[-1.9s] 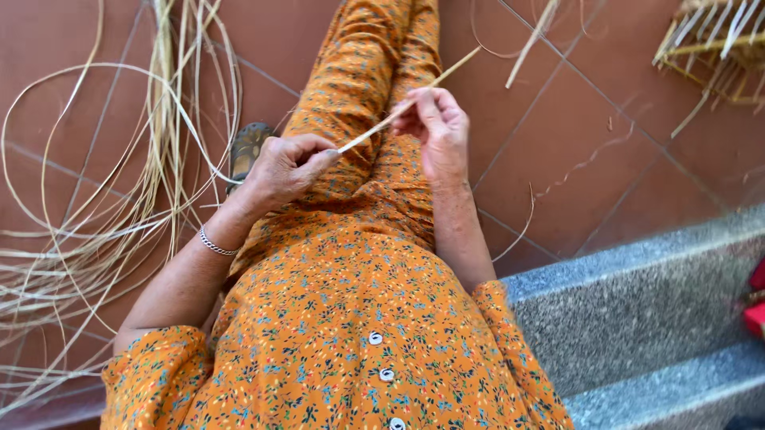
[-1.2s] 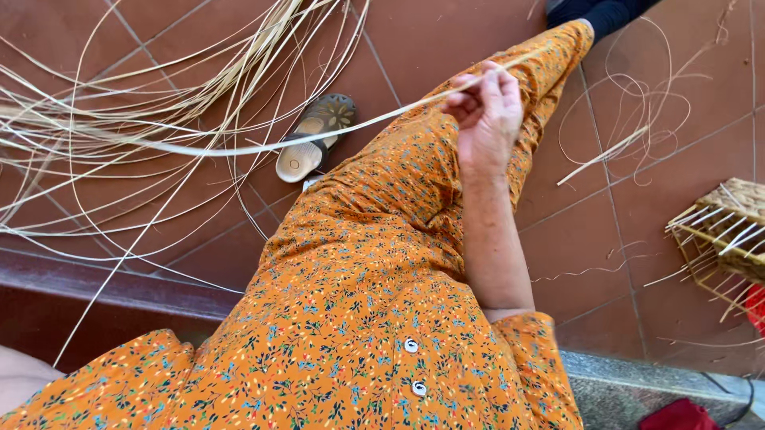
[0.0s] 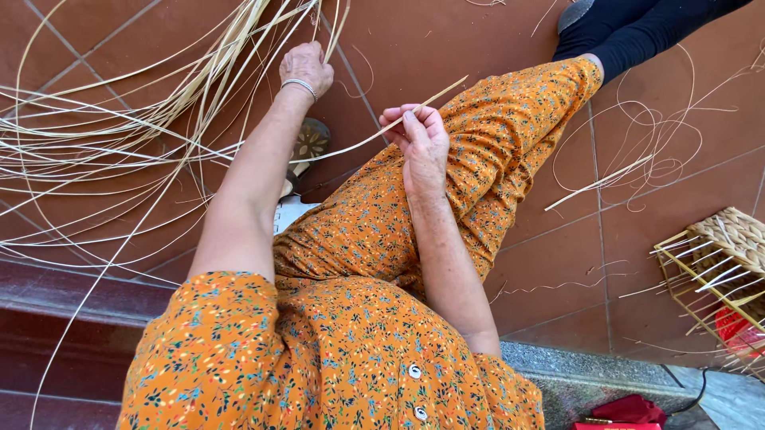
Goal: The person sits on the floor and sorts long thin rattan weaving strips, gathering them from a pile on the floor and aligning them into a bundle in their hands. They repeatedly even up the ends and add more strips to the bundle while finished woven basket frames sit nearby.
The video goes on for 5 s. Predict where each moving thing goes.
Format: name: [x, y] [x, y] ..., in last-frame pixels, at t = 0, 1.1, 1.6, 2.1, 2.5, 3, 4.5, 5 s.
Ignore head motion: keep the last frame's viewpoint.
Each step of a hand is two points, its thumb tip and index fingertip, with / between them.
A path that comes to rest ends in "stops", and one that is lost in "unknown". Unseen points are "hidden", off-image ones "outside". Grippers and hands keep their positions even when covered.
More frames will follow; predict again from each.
long thin rattan strip: [311, 159] [338, 191] [345, 197] [275, 238] [264, 270] [239, 313] [348, 217] [398, 173]
left hand: [329, 59]/[323, 49] [332, 168]/[336, 163] [326, 190]/[332, 176] [383, 195]/[386, 198] [373, 226]/[378, 227] [347, 288]/[355, 287] [360, 119]/[352, 100] unknown
right hand: [409, 103]/[405, 100] [414, 111]/[412, 102] [423, 135]/[418, 131] [426, 171]/[418, 160] [398, 224]/[414, 185] [394, 275]/[416, 244] [450, 148]/[439, 147] [473, 110]/[458, 112]

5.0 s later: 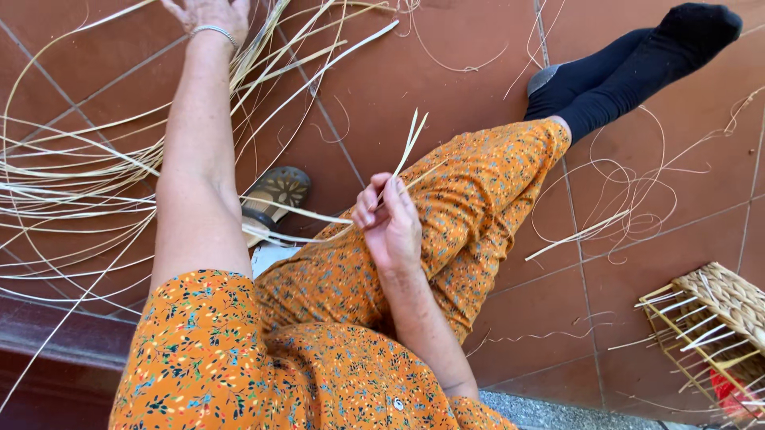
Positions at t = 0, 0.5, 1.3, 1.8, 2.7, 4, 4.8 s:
bundle of rattan strips: [137, 165] [137, 165] [187, 140] [137, 202] [84, 337] outside outside
long thin rattan strip: [317, 240] [333, 239] [319, 248] [292, 290] [248, 375] hidden hidden
right hand: [394, 180]/[378, 182] [397, 186]/[383, 187] [394, 188]/[379, 188] [392, 211]/[376, 210] [376, 335]/[372, 314] outside outside

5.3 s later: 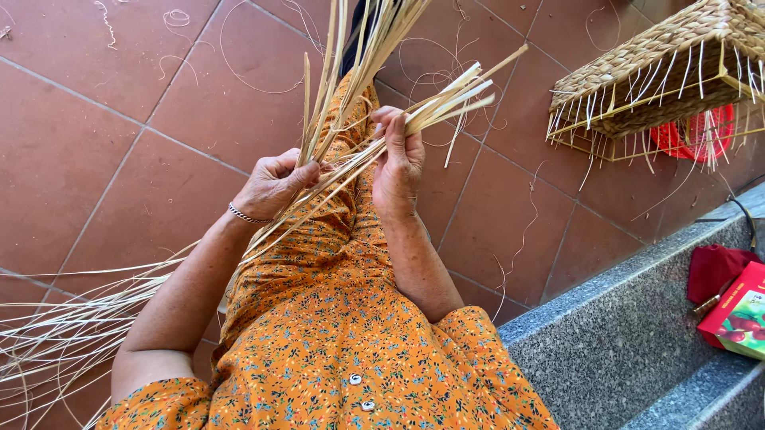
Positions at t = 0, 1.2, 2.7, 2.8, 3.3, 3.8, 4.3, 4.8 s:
bundle of rattan strips: [293, 209] [290, 218] [310, 205] [309, 208] [310, 204] [304, 214] stops
left hand: [316, 167]/[328, 170] [318, 181]/[329, 180] [318, 168]/[321, 165] [317, 166]/[321, 160] [316, 159]/[317, 161] [305, 195]/[309, 194] [300, 194]/[309, 194] [296, 188]/[306, 183]
right hand: [402, 119]/[386, 123] [366, 111]/[363, 107] [360, 143]/[358, 133] [359, 145]/[357, 133] [360, 139]/[357, 134] [371, 143]/[364, 128] [374, 143]/[367, 131] [374, 141]/[368, 140]

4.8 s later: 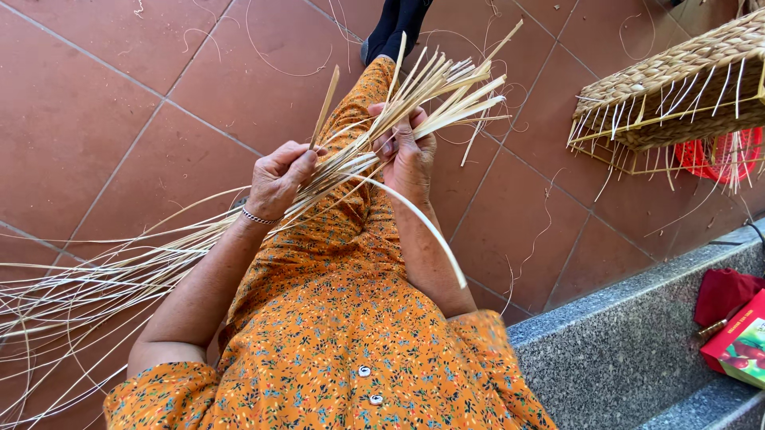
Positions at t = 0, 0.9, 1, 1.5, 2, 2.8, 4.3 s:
bundle of rattan strips: [317, 189] [351, 165] [351, 163] [324, 171] [340, 171] [359, 174] [306, 197]
left hand: [314, 157]/[324, 153] [367, 119]/[375, 98] [361, 119]/[372, 95] [357, 242]/[374, 233] [337, 152]/[331, 151] [358, 149]/[363, 151] [354, 166]/[362, 156]
right hand: [402, 111]/[394, 110] [377, 119]/[371, 120] [374, 122]/[369, 118] [352, 124]/[345, 120] [376, 124]/[368, 119] [380, 131]/[358, 133] [466, 130]/[456, 85]

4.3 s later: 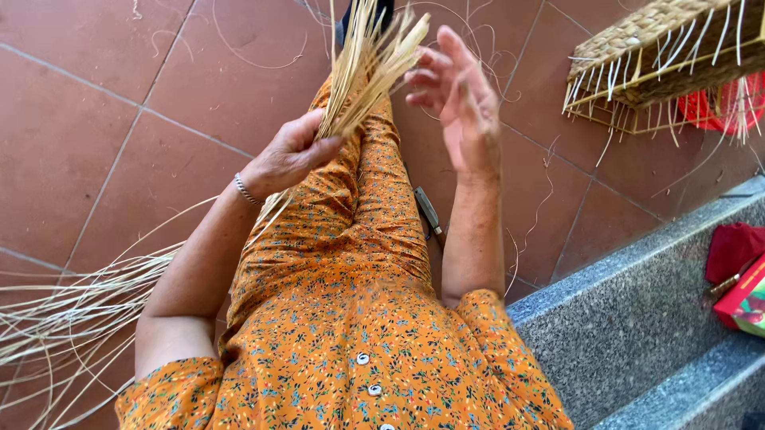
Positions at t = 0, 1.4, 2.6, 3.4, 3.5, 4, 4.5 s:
bundle of rattan strips: [293, 179] [388, 76] [277, 101] [258, 82] [269, 70] [248, 83] [241, 87]
left hand: [339, 142]/[347, 130] [105, 175]/[79, 132] [319, 78]/[337, 76] [259, 77]/[303, 60] [266, 75]/[316, 59] [265, 73]/[311, 62] [247, 72]/[292, 52]
right hand: [450, 85]/[437, 39] [601, 37]/[583, 66] [479, 124]/[441, 125] [280, 91]/[291, 58] [296, 62]/[308, 42] [291, 83]/[302, 51] [279, 83]/[291, 43]

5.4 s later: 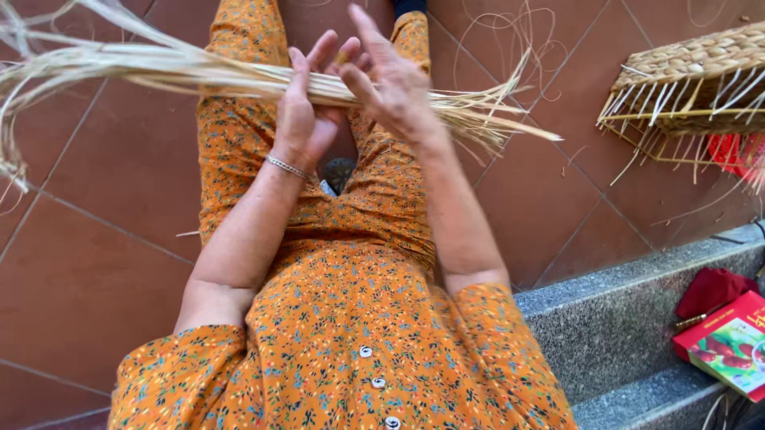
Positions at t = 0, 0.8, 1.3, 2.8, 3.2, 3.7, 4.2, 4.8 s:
bundle of rattan strips: [251, 79] [285, 86] [265, 56] [298, 125] [309, 123] [331, 128] [325, 122] [345, 120]
left hand: [288, 49]/[334, 32] [352, 73]/[386, 61] [289, 47]/[343, 23] [405, 163]/[416, 101] [396, 139]/[399, 128] [404, 137]/[411, 126] [422, 121]/[405, 132] [378, 141]/[371, 128]
right hand: [346, 77]/[365, 21] [354, 113]/[384, 61] [310, 86]/[329, 36] [427, 115]/[434, 118] [692, 149]/[668, 83] [620, 124]/[576, 64] [473, 163]/[459, 118] [508, 104]/[491, 104]

